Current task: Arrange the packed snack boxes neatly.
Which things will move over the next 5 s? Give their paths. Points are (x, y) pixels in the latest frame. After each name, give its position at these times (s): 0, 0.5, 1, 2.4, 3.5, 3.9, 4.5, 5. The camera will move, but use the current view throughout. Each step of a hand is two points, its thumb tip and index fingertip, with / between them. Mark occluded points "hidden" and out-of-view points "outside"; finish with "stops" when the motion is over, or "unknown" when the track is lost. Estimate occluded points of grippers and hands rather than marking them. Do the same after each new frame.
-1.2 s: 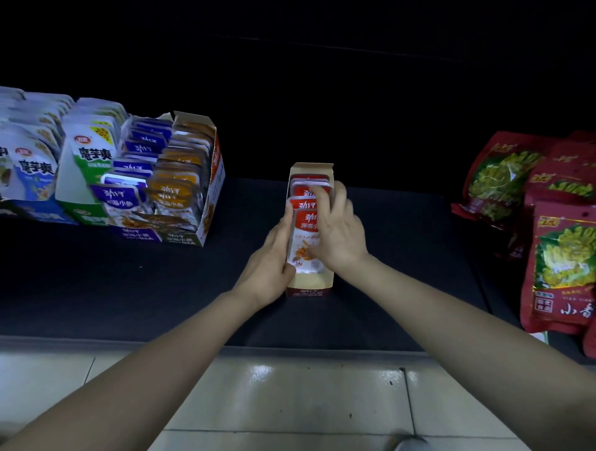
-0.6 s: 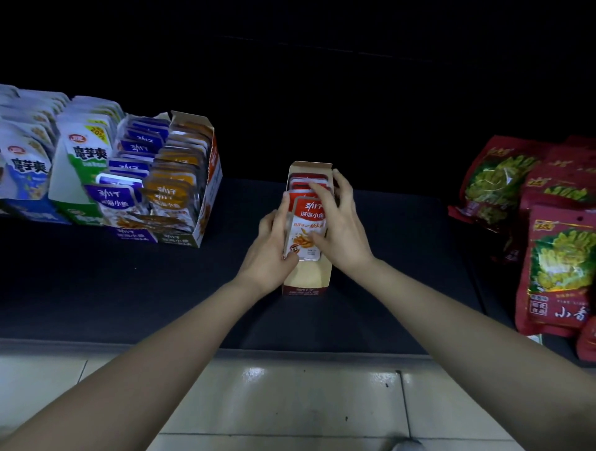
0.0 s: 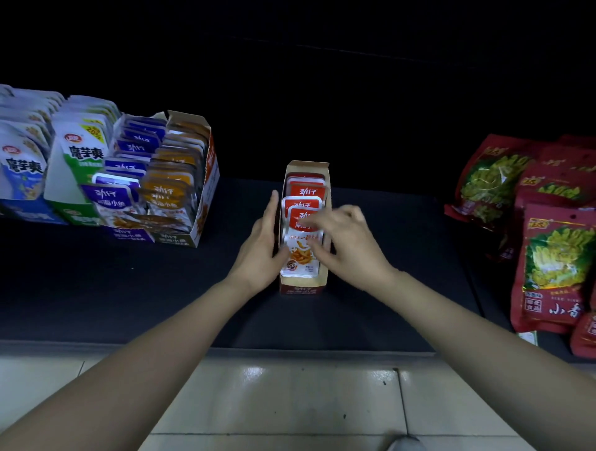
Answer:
cardboard box of red snack packets: (304, 228) (299, 228) (297, 229) (275, 223) (280, 215) stops
left hand: (292, 242)/(273, 190) (278, 243)/(273, 200) (285, 243)/(271, 189) (254, 238)/(250, 186) (272, 233)/(254, 183) (270, 237)/(256, 185) (262, 229)/(256, 185) (254, 235)/(252, 186)
right hand: (308, 240)/(304, 219) (297, 257)/(287, 235) (299, 249)/(287, 233) (277, 234)/(280, 184) (281, 219)/(297, 172) (278, 223)/(310, 175) (286, 217)/(284, 177) (274, 220)/(267, 175)

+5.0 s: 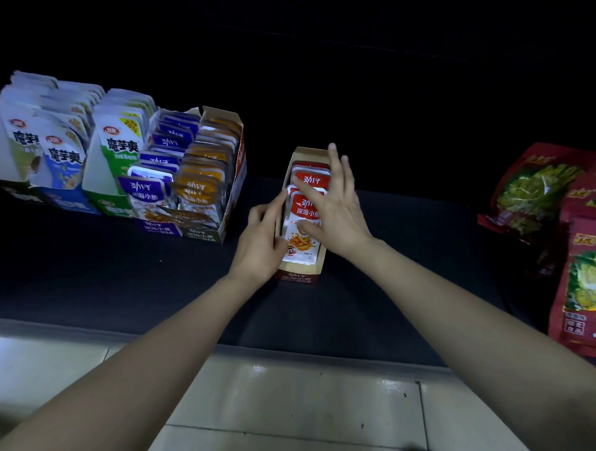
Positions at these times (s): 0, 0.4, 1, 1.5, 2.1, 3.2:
cardboard box of red snack packets: (305, 216) (307, 216) (273, 190) (255, 182) (255, 183) (237, 202)
left hand: (282, 235)/(282, 186) (285, 239)/(281, 186) (252, 237)/(248, 209) (237, 253)/(242, 244) (223, 247)/(228, 240) (311, 327)/(329, 327)
right hand: (301, 221)/(297, 175) (305, 231)/(315, 173) (284, 219)/(294, 185) (263, 214)/(279, 182) (260, 230)/(272, 189) (379, 313)/(359, 293)

